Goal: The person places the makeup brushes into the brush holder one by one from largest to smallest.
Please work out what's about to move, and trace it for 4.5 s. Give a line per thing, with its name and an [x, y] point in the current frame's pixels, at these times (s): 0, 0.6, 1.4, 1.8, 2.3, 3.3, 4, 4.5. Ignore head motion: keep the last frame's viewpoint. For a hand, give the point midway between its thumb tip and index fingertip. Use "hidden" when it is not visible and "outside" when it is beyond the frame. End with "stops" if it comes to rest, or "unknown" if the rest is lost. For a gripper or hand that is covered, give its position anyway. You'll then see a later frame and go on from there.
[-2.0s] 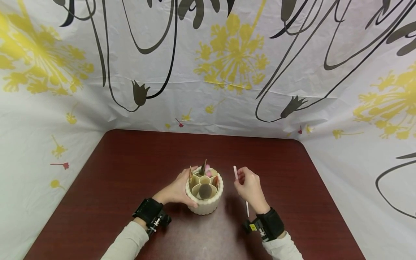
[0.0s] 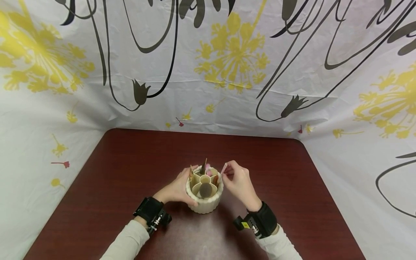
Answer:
small pink makeup brush: [222, 173] [216, 174] [213, 178] [216, 179] stops
thin white makeup brush: [248, 206] [248, 206] [248, 206] [248, 206] [248, 206] [246, 194] [241, 178] [237, 168]
right hand: [226, 172] [220, 173] [216, 178] [221, 175] [242, 180] [248, 189] [244, 174] [241, 166]

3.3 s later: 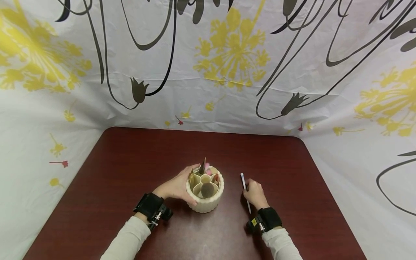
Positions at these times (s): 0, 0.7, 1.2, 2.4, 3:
thin white makeup brush: [246, 193] [242, 178] [238, 169] [218, 166] [216, 169]
right hand: [248, 188] [244, 173] [241, 165] [221, 163] [219, 167]

